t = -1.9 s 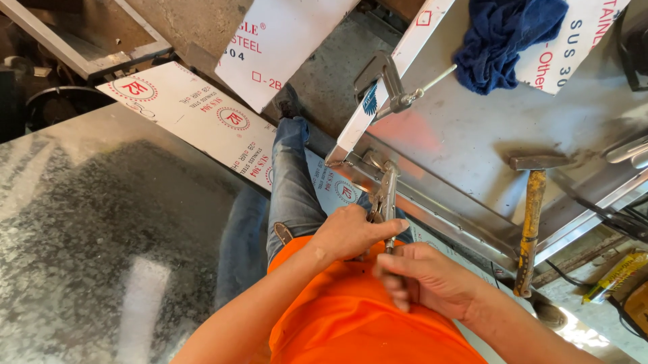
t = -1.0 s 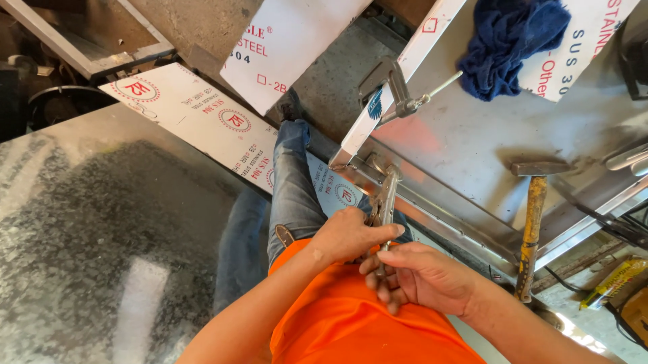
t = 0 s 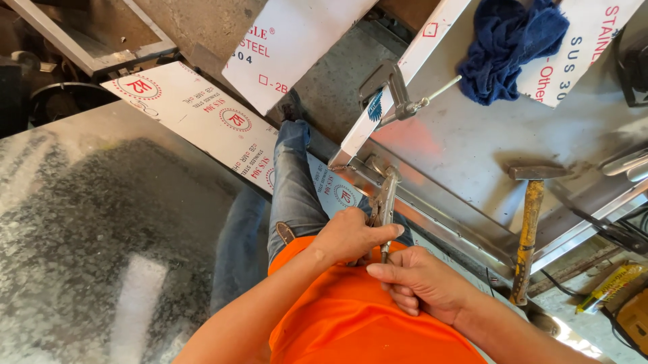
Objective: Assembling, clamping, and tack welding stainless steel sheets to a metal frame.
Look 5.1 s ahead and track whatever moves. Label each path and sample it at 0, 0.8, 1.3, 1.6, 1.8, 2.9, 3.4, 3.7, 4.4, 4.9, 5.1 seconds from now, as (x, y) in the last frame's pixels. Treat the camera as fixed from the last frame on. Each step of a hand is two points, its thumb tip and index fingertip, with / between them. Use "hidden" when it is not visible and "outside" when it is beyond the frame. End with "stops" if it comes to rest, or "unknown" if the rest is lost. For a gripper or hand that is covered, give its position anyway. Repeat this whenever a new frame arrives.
grey C-clamp: (396, 91) (396, 91) (396, 91) (396, 91) (396, 91) (391, 87) (375, 106) (359, 133) (345, 152) (355, 168) (351, 167)
left hand: (398, 231)/(368, 245) (392, 232)/(371, 247) (387, 229)/(372, 244) (381, 226)/(372, 240) (381, 220)/(371, 240) (359, 142)/(336, 164) (373, 53)/(368, 85) (341, 74)/(346, 104) (347, 118)/(343, 128) (351, 129)/(347, 132) (346, 128)/(344, 132)
right hand: (381, 269)/(390, 283) (373, 271)/(379, 289) (395, 256)/(391, 276) (420, 230)/(409, 242) (420, 227)/(409, 238) (443, 91)/(428, 103) (391, 115)/(394, 126) (369, 146)/(373, 153) (363, 173)/(362, 183) (386, 183)/(387, 178) (396, 188)/(397, 183)

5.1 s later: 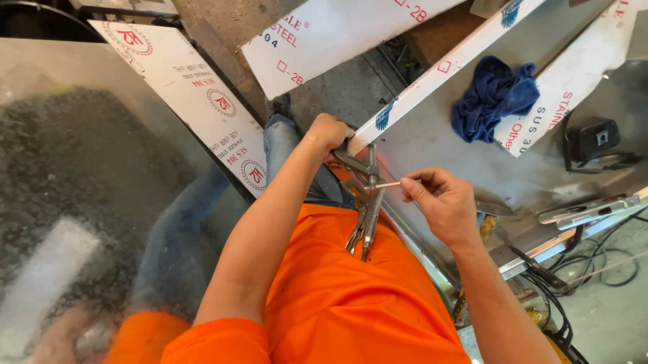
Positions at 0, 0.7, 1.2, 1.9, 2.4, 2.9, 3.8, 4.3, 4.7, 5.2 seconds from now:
grey C-clamp: (356, 165) (369, 141) (359, 151) (347, 141) (347, 137) (345, 139) (364, 147) (362, 152) (359, 153) (358, 156)
left hand: (357, 130)/(353, 134) (367, 116)/(355, 119) (366, 122)/(353, 123) (363, 109)/(352, 111) (369, 109)/(356, 111) (375, 114)/(357, 110) (368, 114)/(363, 115) (353, 123)/(355, 121) (352, 121)/(356, 120) (348, 126)/(352, 123)
right hand: (406, 185)/(406, 182) (422, 166)/(420, 165) (405, 178)/(402, 176) (397, 152)/(395, 148) (379, 193)/(377, 196) (389, 167)/(390, 174) (384, 144)/(385, 147) (377, 207)/(377, 181) (386, 166)/(394, 172) (405, 183)/(405, 180)

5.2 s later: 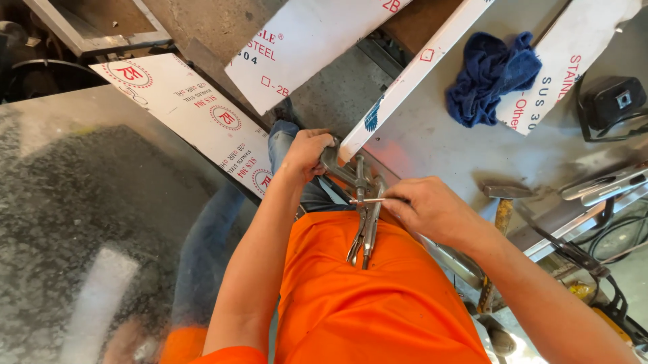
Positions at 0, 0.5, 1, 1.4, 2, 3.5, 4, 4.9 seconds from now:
left hand: (331, 141)/(337, 136) (329, 140)/(333, 135) (327, 141)/(333, 132) (329, 140)/(331, 132) (329, 140)/(332, 133) (330, 138)/(327, 146) (335, 138)/(332, 146) (336, 138)/(335, 147)
right hand: (386, 203)/(387, 199) (364, 203)/(369, 190) (369, 194)/(352, 174) (370, 176)/(355, 163) (368, 174)/(358, 163) (365, 178)/(359, 159) (367, 200)/(366, 174) (356, 180)/(373, 197)

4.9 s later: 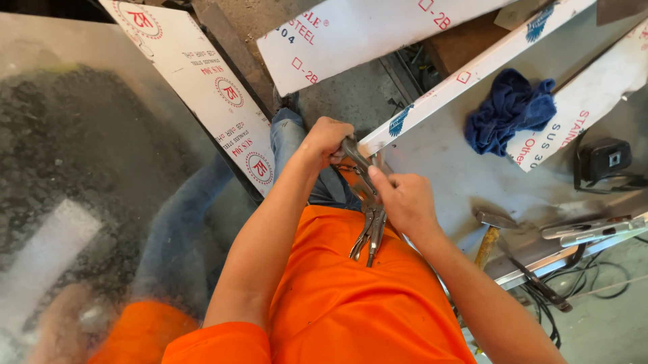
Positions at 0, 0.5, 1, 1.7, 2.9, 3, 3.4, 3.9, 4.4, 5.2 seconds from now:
grey C-clamp: (358, 162) (369, 160) (365, 158) (361, 157) (356, 163) (354, 161) (352, 159) (356, 164) (379, 159) (379, 159)
left hand: (351, 132)/(349, 141) (345, 130)/(344, 136) (343, 130)/(341, 136) (340, 131)/(337, 136) (356, 140)/(356, 146) (357, 139)/(356, 145) (357, 138)/(356, 142) (344, 116)/(348, 128) (320, 121)/(336, 135) (371, 181)/(355, 195)
right hand: (371, 176)/(383, 196) (386, 196)/(409, 161) (377, 182)/(375, 203) (363, 193)/(377, 179) (356, 193)/(372, 188) (356, 189)/(377, 190) (375, 161)/(384, 156) (407, 180)/(403, 182) (476, 255)/(486, 256) (483, 263)/(493, 263)

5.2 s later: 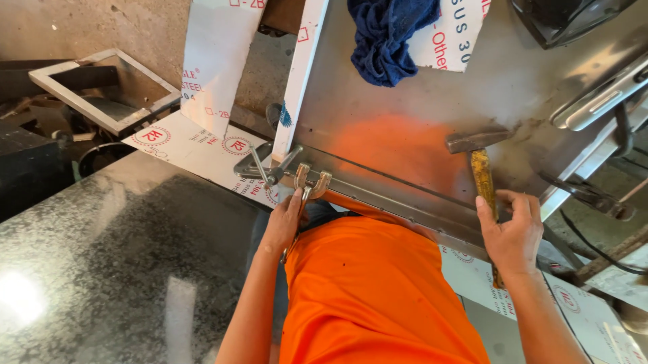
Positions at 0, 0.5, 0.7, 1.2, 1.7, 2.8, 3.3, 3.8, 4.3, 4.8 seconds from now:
black welding electrode holder with rod: (593, 198) (593, 198) (584, 194) (578, 196) (607, 196) (581, 167) (404, 163) (351, 156) (342, 155) (344, 155)
left hand: (296, 192)/(305, 206) (318, 189)/(311, 177) (349, 182)/(322, 154) (344, 185)/(330, 159) (341, 184)/(330, 167) (352, 197)/(318, 210) (408, 207)/(385, 179) (375, 201)/(353, 176) (366, 198)/(353, 174) (365, 197)/(354, 174)
right hand: (479, 204)/(498, 197) (551, 218)/(570, 201) (561, 204)/(566, 198) (566, 191)/(572, 184) (590, 197)/(608, 184) (595, 177)/(583, 171) (450, 170)/(425, 127) (403, 167)/(384, 132) (397, 168)/(379, 136) (397, 169)/(380, 136)

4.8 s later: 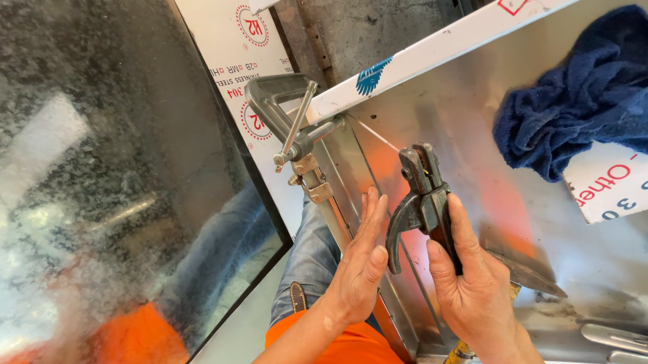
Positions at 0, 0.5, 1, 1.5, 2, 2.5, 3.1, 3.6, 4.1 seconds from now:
black welding electrode holder with rod: (428, 199) (427, 198) (425, 198) (423, 199) (426, 204) (423, 204) (437, 222) outside outside
left hand: (380, 251)/(381, 195) (378, 250)/(381, 196) (379, 251)/(381, 196) (375, 249)/(379, 197) (379, 255)/(380, 199) (375, 257)/(379, 199) (378, 260)/(380, 204) (397, 278)/(386, 230) (257, 175)/(263, 174)
right hand: (431, 246)/(457, 198) (432, 246)/(457, 198) (431, 245)/(455, 199) (429, 247)/(452, 198) (432, 251)/(459, 206) (428, 251)/(452, 205) (442, 271)/(462, 221) outside outside

